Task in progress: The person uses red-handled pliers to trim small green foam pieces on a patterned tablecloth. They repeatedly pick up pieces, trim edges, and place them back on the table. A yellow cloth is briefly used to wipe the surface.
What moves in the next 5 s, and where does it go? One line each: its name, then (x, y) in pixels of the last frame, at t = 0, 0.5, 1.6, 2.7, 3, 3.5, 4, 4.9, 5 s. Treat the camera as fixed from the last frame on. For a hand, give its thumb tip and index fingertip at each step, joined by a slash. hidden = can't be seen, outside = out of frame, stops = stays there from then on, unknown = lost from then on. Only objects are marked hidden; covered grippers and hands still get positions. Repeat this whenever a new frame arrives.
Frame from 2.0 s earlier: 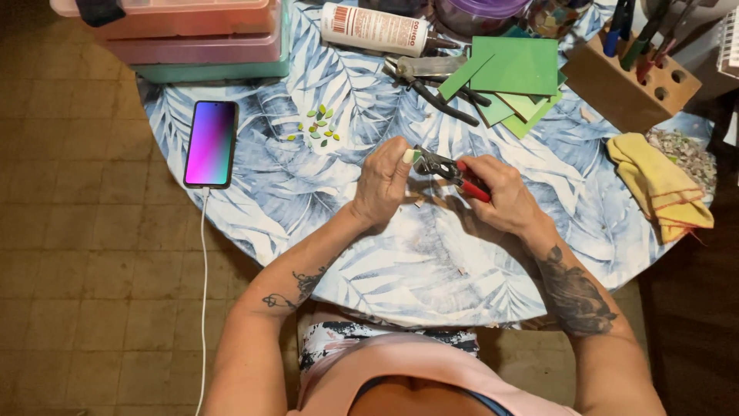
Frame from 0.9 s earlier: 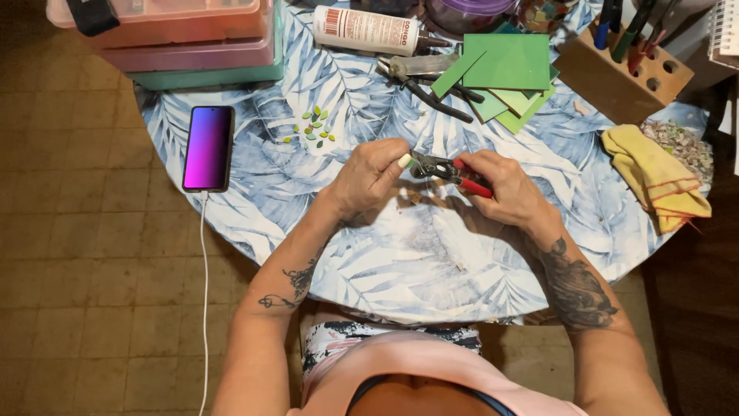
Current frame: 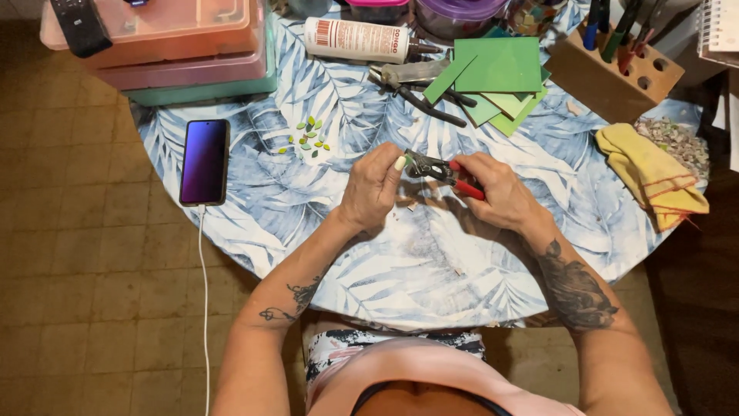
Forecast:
red-handled pliers: (445, 172) (446, 175) (446, 179) (448, 175) (448, 178) (445, 185) (442, 188) (444, 181) (444, 181)
small green piece: (409, 159) (408, 164) (406, 168) (402, 173) (403, 175) (401, 176) (400, 177) (404, 171) (404, 170)
left hand: (402, 159)/(404, 169) (400, 163)/(403, 174) (400, 166)/(399, 179) (395, 169)/(402, 170) (399, 168)/(401, 174) (400, 165)/(390, 176) (397, 165)/(393, 175) stops
right hand: (465, 198)/(452, 164) (465, 191)/(457, 175) (465, 200)/(459, 184) (461, 196)/(457, 165) (466, 201)/(457, 169) (464, 208)/(451, 174) (460, 211)/(446, 181) (465, 206)/(451, 172) (465, 207)/(452, 173)

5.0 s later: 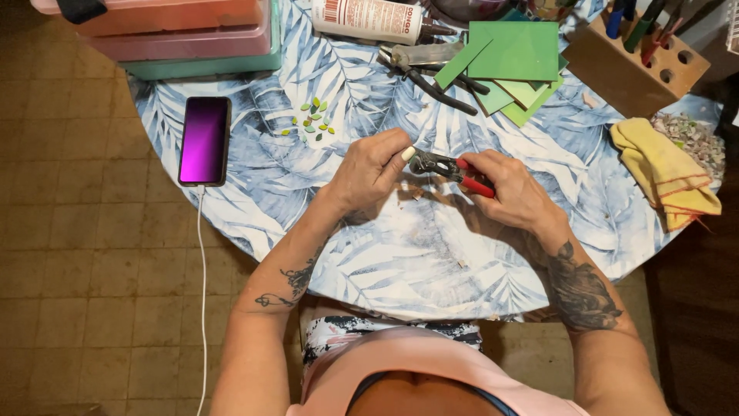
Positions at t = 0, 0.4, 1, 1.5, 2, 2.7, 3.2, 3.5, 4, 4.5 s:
red-handled pliers: (451, 170) (452, 170) (451, 171) (452, 169) (454, 170) (470, 150) (483, 138) stops
small green piece: (412, 157) (415, 157) (413, 155) (414, 154) (414, 154) (417, 158) (419, 159) (421, 155) (424, 146) (424, 144)
left hand: (410, 149)/(405, 160) (411, 149)/(407, 163) (407, 149)/(402, 164) (409, 148)/(403, 162) (408, 148)/(405, 164) (416, 170)/(411, 169) (424, 198)/(403, 187) (430, 190)/(416, 175) (422, 152)/(424, 148) (420, 156)/(422, 137)
right hand: (472, 198)/(461, 162) (469, 196)/(461, 168) (468, 189)/(463, 166) (465, 194)/(458, 159) (471, 192)/(465, 172) (486, 177)/(485, 147) (492, 164)/(496, 137) stops

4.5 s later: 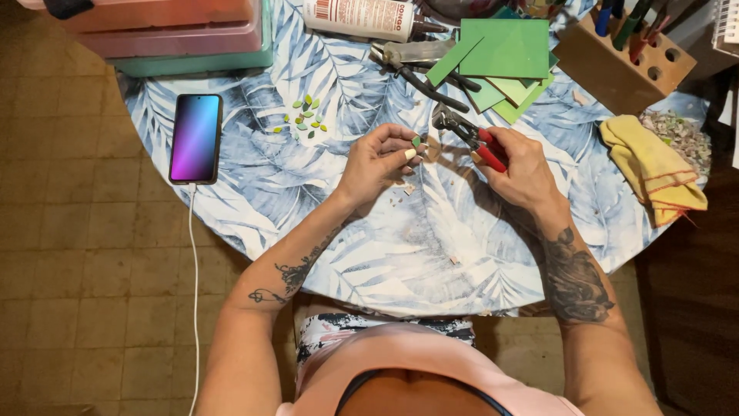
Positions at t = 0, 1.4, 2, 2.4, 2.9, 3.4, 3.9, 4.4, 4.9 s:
red-handled pliers: (469, 136) (464, 146) (473, 134) (483, 125) (464, 139) (464, 141) (442, 159) stops
small green piece: (416, 141) (434, 160) (440, 162) (442, 162) (439, 169) (420, 145) (400, 136) (402, 143) (400, 148)
left hand: (412, 153)/(414, 134) (428, 163)/(433, 157) (434, 166)/(439, 157) (437, 169)/(438, 160) (441, 172)/(437, 171) (418, 148)/(414, 159) (393, 131)/(396, 145) (395, 141)/(400, 147) (393, 140)/(398, 148)
right hand: (480, 163)/(484, 135) (448, 174)/(456, 152) (443, 166)/(450, 155) (446, 164)/(453, 153) (441, 177)/(449, 159) (448, 166)/(449, 155) (458, 181)/(451, 154) stops

